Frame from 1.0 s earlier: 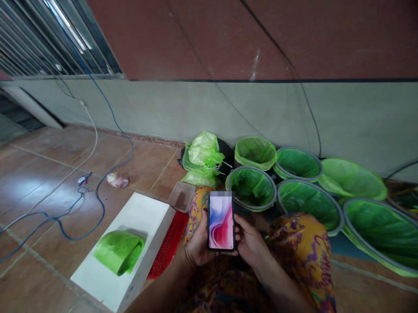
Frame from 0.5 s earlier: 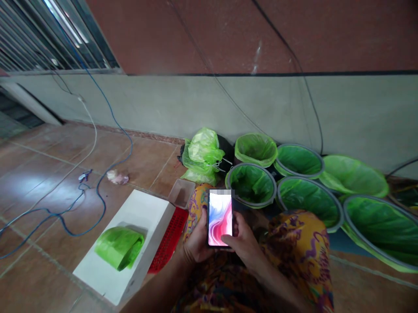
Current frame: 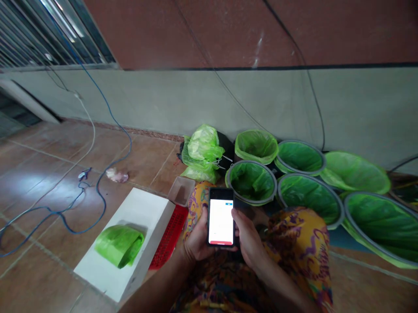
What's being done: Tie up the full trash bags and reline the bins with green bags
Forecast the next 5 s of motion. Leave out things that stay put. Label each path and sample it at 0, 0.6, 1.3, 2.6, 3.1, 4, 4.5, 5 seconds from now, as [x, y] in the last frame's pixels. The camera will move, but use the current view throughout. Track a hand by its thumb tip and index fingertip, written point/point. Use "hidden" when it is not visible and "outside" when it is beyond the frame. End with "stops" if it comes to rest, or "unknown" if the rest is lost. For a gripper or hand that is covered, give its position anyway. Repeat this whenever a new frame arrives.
black smartphone: [221, 217] [221, 216] [222, 216] [223, 217] [222, 216] [222, 214] [223, 212] [230, 213]
left hand: [207, 208]/[233, 214] [207, 209]/[233, 215] [210, 210]/[235, 214] [210, 209]/[234, 215] [209, 209]/[234, 215] [208, 208]/[233, 213] [210, 209]/[232, 212] [220, 211]/[236, 214]
right hand: [232, 210]/[224, 212] [234, 211]/[228, 217] [236, 211]/[232, 220] [238, 210]/[231, 218] [238, 211]/[233, 221] [225, 227]/[229, 211] [226, 224]/[229, 207] [247, 208]/[233, 205]

